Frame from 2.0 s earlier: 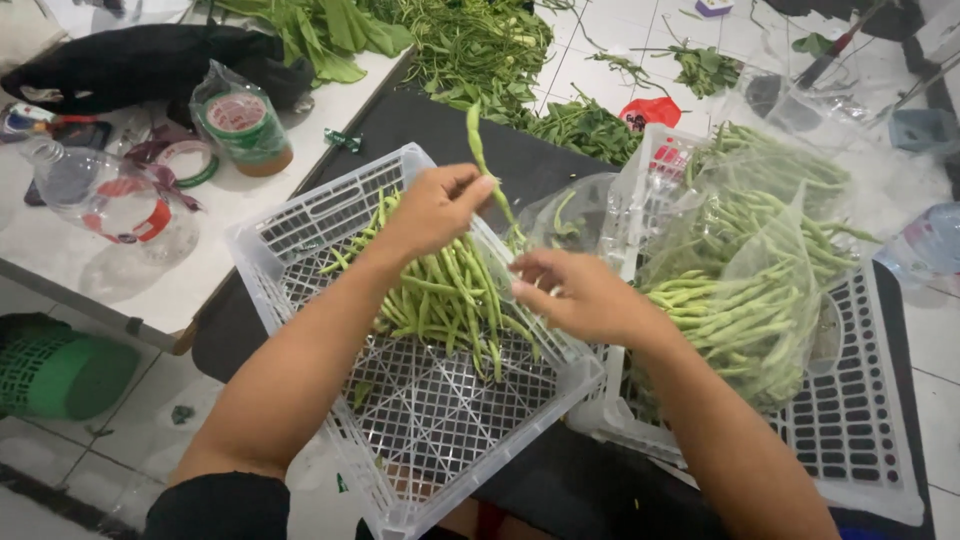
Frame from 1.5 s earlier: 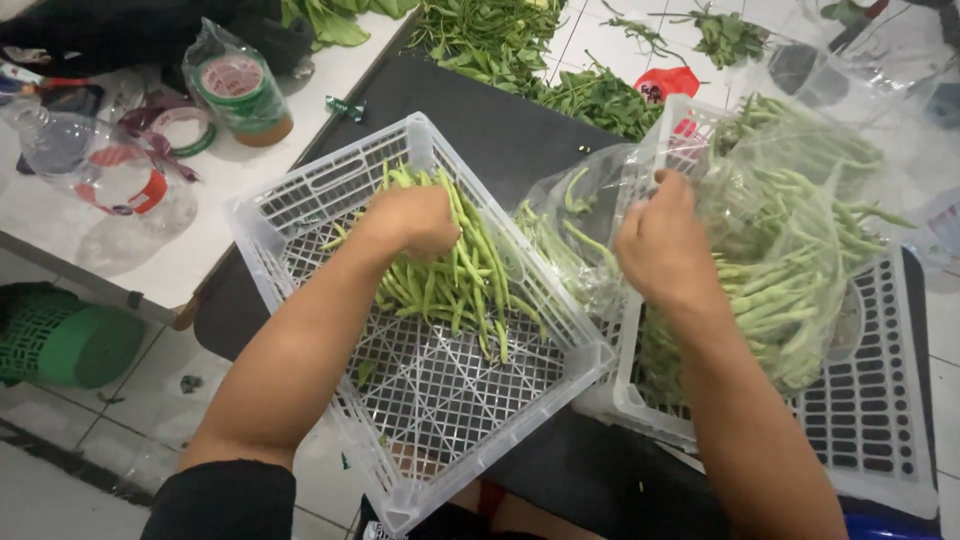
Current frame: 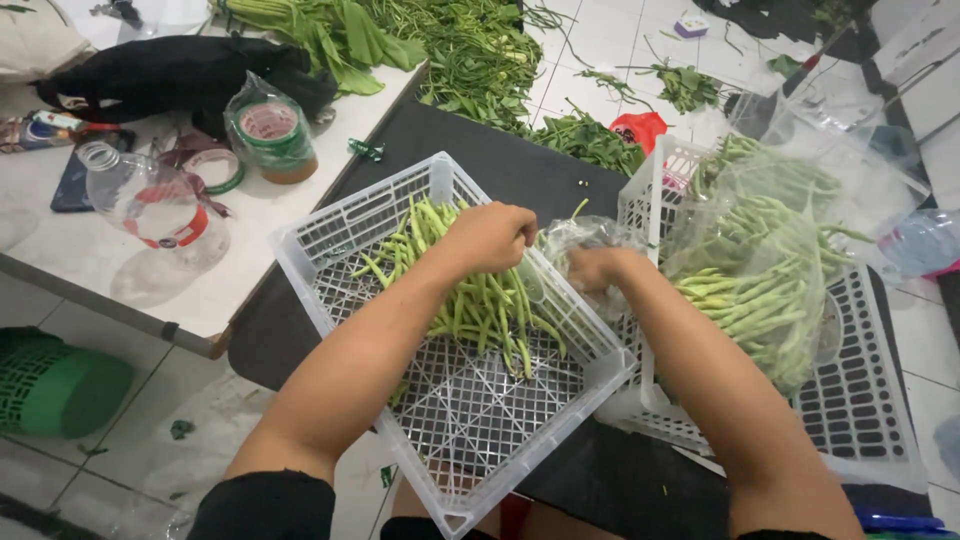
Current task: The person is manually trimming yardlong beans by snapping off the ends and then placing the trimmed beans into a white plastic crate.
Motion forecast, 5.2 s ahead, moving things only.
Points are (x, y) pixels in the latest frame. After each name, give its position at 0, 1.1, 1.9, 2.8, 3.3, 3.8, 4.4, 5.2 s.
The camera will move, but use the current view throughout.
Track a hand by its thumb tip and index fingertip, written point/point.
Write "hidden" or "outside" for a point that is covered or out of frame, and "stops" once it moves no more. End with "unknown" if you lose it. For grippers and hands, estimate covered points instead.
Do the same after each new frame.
long light green bean: hidden hidden (645, 199) (603, 211) (554, 212) (541, 196) (546, 197) (552, 209)
left hand: (520, 234)/(527, 247) (470, 197)/(478, 208) (561, 234)/(564, 202) (590, 281)/(544, 304) (554, 190)/(567, 209) (534, 167)/(549, 187) (539, 169)/(554, 193) (554, 189)/(565, 209)
right hand: (560, 290)/(572, 282) (589, 265)/(605, 263) (677, 166)/(670, 184) (593, 225)/(560, 248) (588, 225)/(550, 284) (577, 232)/(560, 299) (577, 241)/(581, 306) (556, 253)/(551, 296)

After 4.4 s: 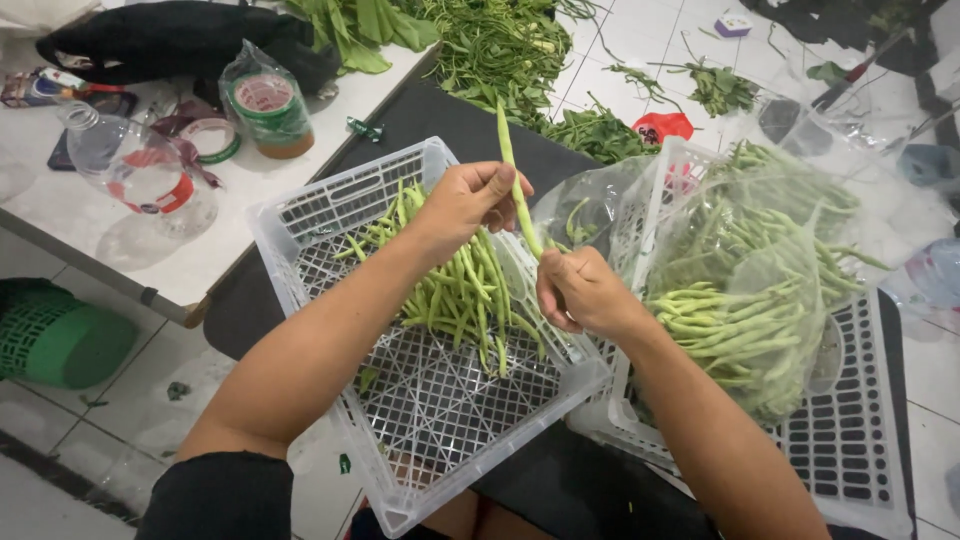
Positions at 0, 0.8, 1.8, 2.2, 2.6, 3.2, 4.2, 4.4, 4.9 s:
long light green bean: (518, 195) (524, 208) (522, 192) (520, 194) (529, 215) (531, 226) (544, 241) stops
left hand: (512, 165)/(530, 191) (525, 187)/(538, 209) (527, 201)/(535, 203) (527, 208)/(533, 207) (544, 229)/(536, 231) (543, 239)/(544, 240) (544, 233)/(537, 230) stops
right hand: (545, 245)/(546, 313) (523, 255)/(517, 300) (555, 240)/(551, 275) (548, 244)/(545, 259) (546, 248)/(546, 250) (544, 252)/(542, 251) (543, 253)/(544, 262) (545, 254)/(544, 251) (539, 256)/(546, 250)

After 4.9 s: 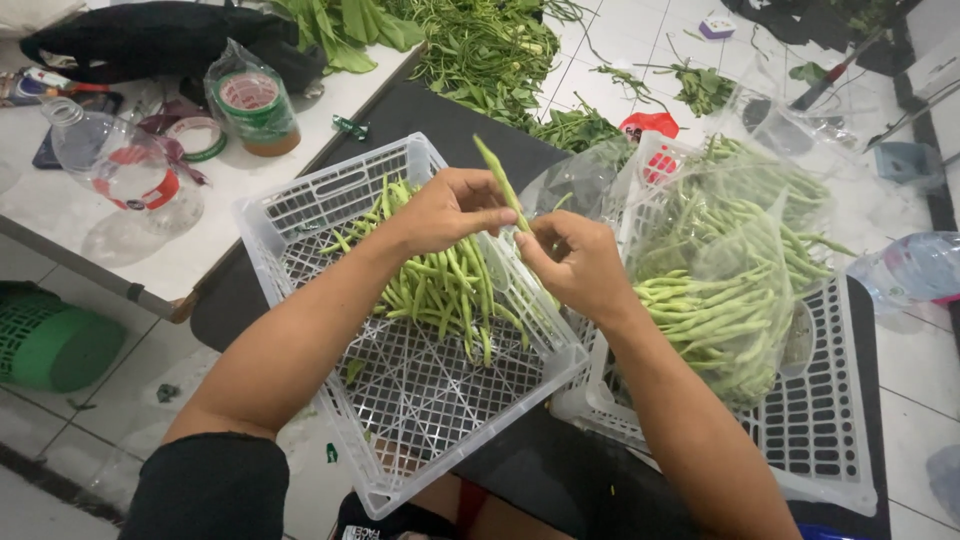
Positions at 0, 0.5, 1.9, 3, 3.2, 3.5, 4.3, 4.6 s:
left hand: (520, 219)/(514, 215) (519, 212)/(523, 208) (521, 207)/(522, 209) (514, 194)/(516, 190) (515, 198)/(517, 192) (521, 201)/(519, 196) (521, 209)/(525, 199) (520, 202)/(526, 209)

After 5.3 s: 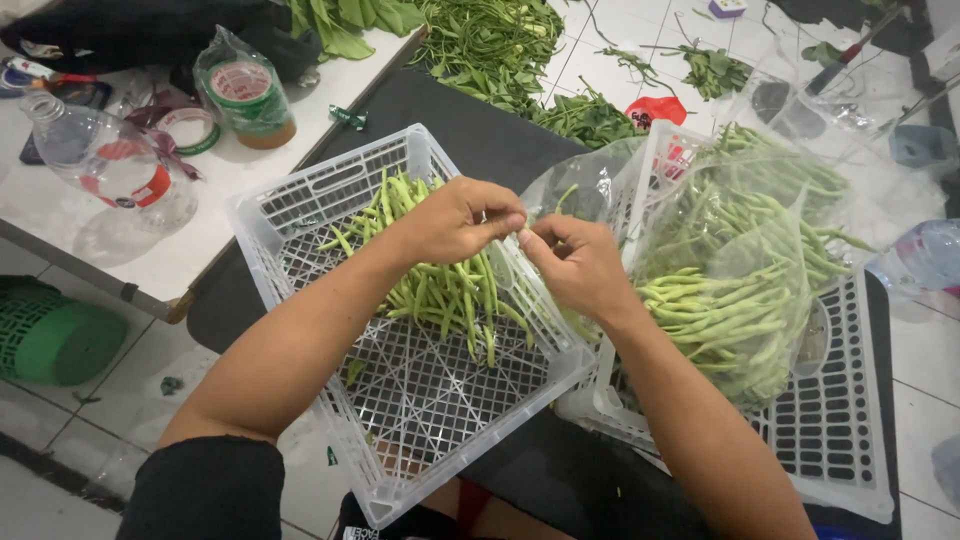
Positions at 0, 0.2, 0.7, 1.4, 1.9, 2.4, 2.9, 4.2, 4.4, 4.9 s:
long light green bean: (547, 276) (546, 276) (554, 293) (560, 288) (565, 278) (531, 222) (444, 209) (462, 221) hidden hidden
left hand: (522, 217)/(522, 233) (520, 220)/(518, 239) (517, 226)/(517, 246) (529, 222)/(517, 259) (549, 274)/(538, 285) (550, 227)/(542, 266) (470, 212)/(434, 248) (474, 230)/(484, 244) (475, 244)/(479, 247) (477, 218)/(496, 238)
right hand: (522, 232)/(521, 245) (519, 239)/(518, 242) (522, 242)/(518, 250) (529, 222)/(517, 235) (562, 206)/(551, 219) (614, 182)/(598, 178) (608, 199)/(631, 176) (543, 292)/(553, 278) (550, 278)/(557, 267) (573, 204)/(578, 204)

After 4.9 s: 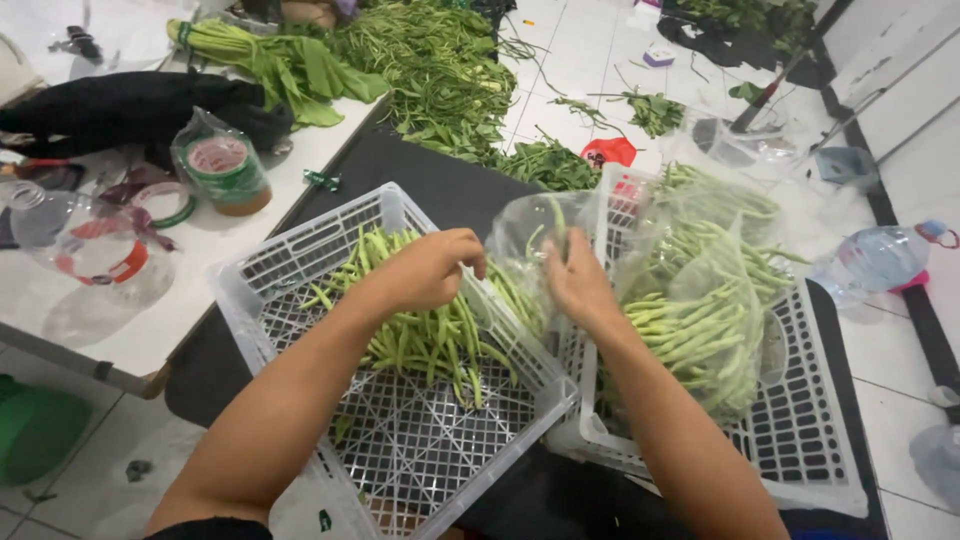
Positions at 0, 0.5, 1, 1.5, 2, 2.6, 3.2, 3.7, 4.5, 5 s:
curved light green bean: (561, 234) (525, 244) (473, 220) (480, 234) (484, 237) (493, 255) (493, 256) (498, 258) (504, 267) (505, 268)
left hand: (455, 267)/(474, 284) (501, 252)/(526, 237) (435, 195)/(471, 206) (487, 234)/(493, 225) (490, 236)/(494, 236) (495, 242)/(495, 253) (496, 266)/(497, 254) (502, 270)/(498, 268) (501, 260)/(503, 257) (504, 263)/(509, 260)
right hand: (541, 247)/(546, 246) (527, 260)/(513, 267) (514, 260)/(501, 269) (508, 266)/(505, 258) (507, 269)/(508, 273) (506, 278)/(506, 282) (503, 275)/(516, 288) (500, 279)/(507, 295) stops

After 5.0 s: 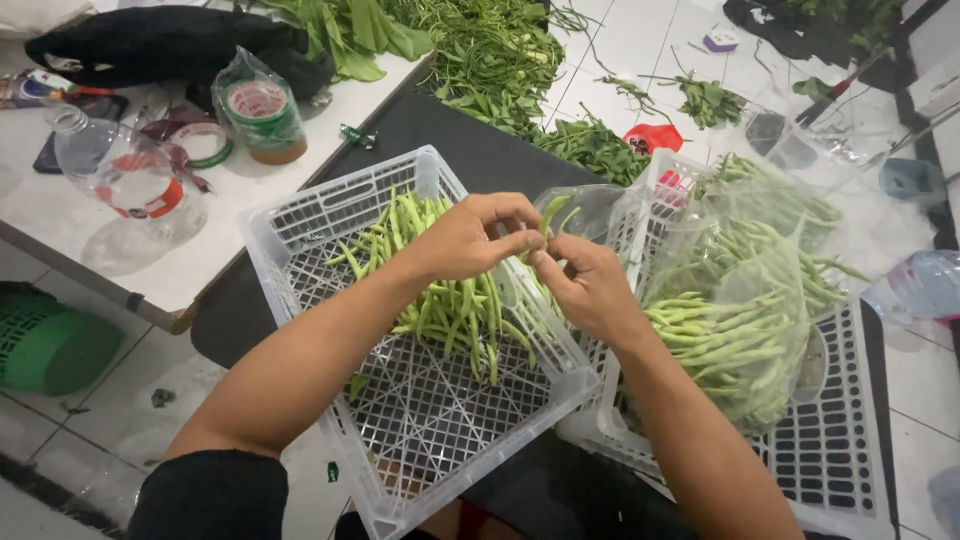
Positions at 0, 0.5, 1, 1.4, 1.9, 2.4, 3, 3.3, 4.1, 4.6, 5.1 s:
curved light green bean: (540, 246) (542, 258) (539, 261) (544, 263) (542, 263) (543, 269) (542, 271) (539, 279) (547, 279) (554, 273) (558, 273)
left hand: (541, 241)/(547, 238) (541, 245)/(544, 240) (542, 233)/(546, 231) (542, 241)/(549, 242) (543, 239)/(551, 233) (548, 243)/(554, 234) (547, 242)/(553, 236) (544, 243)/(546, 246) (539, 230)/(551, 227) (555, 265)/(563, 258) (564, 270)/(572, 262)
right hand: (536, 253)/(536, 267) (532, 251)/(534, 267) (530, 262)/(534, 266) (530, 258)/(538, 275) (527, 249)/(530, 267) (528, 249)/(527, 272) (530, 248)/(527, 268) (530, 251)/(528, 265) (532, 250)/(530, 254) (552, 232)/(548, 233) (558, 231)/(548, 248)

